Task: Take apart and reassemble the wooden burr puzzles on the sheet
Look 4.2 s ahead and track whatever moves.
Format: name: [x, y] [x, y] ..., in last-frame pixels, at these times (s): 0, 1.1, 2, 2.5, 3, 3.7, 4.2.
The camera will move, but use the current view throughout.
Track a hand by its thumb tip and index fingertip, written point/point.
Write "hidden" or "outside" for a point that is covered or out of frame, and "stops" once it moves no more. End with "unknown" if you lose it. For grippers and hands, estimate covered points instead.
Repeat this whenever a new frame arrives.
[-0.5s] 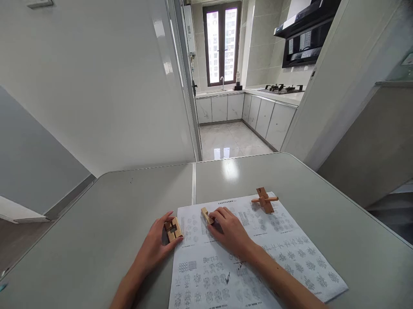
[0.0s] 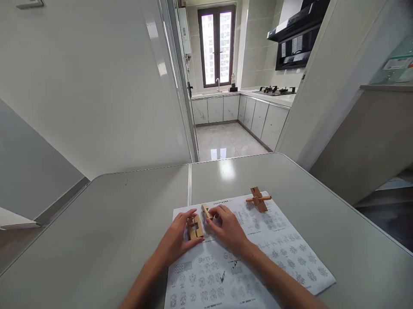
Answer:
light wooden burr puzzle: [194, 227] [197, 227] [197, 226] [198, 226] [197, 227] [188, 219] [196, 223]
light notched wooden piece: [207, 213] [210, 203] [197, 220] [197, 226] [197, 228] [188, 220] [196, 225]
light notched wooden piece: hidden hidden hidden hidden hidden [202, 233] [209, 212]
left hand: [200, 239]/[196, 210] [199, 236]/[195, 214] [201, 233]/[195, 209] [203, 237]/[199, 211] [202, 236]/[197, 211] [194, 223]/[185, 204] [196, 225]/[195, 212]
right hand: [209, 219]/[208, 217] [213, 208]/[210, 207] [207, 222]/[200, 219] [207, 223]/[203, 225] [206, 225]/[202, 224] [204, 244]/[196, 222] [213, 213]/[210, 207]

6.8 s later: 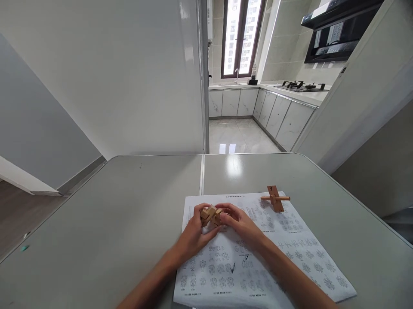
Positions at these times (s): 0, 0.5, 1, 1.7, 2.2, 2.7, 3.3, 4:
light wooden burr puzzle: [211, 215] [211, 218] [212, 222] [211, 228] [211, 230] [245, 188] [254, 189] [253, 188]
left hand: [221, 229]/[211, 207] [219, 231]/[216, 204] [219, 234]/[218, 207] [221, 241]/[218, 208] [217, 244]/[221, 210] [217, 224]/[213, 200] [219, 224]/[220, 212] [220, 225]/[221, 216]
right hand: [221, 214]/[215, 208] [217, 219]/[214, 213] [216, 228]/[213, 216] [218, 218]/[211, 223] [218, 219]/[219, 232] [243, 192]/[240, 196] [252, 189]/[250, 193] [253, 187]/[251, 192]

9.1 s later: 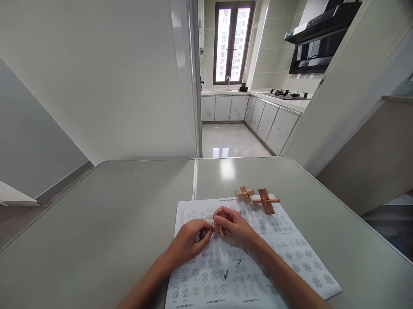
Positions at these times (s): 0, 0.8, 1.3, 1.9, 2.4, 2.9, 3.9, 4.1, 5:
dark wooden cross puzzle with rod: [266, 201] [266, 201] [266, 201] [266, 201] [266, 201] [264, 199] [230, 213] [220, 223] [206, 223]
left hand: [210, 233]/[214, 237] [211, 233]/[214, 237] [211, 232]/[215, 238] [211, 233]/[215, 237] [211, 234]/[215, 236] [211, 235]/[215, 237] [212, 237]/[211, 217] [219, 250]/[208, 209] [216, 244]/[207, 206]
right hand: [215, 217]/[215, 222] [215, 217]/[215, 221] [215, 217]/[215, 221] [221, 209]/[225, 221] [263, 191]/[258, 214] [266, 191]/[263, 211] [225, 216]/[228, 224] [224, 231]/[227, 238] [217, 224]/[213, 217]

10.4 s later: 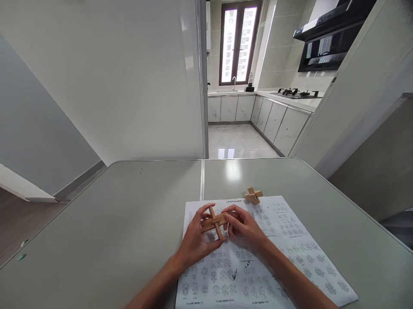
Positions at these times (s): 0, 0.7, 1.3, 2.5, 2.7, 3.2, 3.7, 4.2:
left hand: [224, 242]/[215, 207] [224, 243]/[216, 207] [224, 242]/[215, 207] [220, 234]/[213, 207] [222, 236]/[212, 206] [220, 232]/[211, 206] [220, 234]/[212, 205] [223, 235]/[213, 205]
right hand: [226, 215]/[223, 217] [226, 215]/[224, 219] [225, 215]/[224, 219] [219, 225]/[213, 224] [221, 221]/[212, 220] [227, 211]/[223, 220] [222, 219]/[216, 222] [222, 217]/[218, 218]

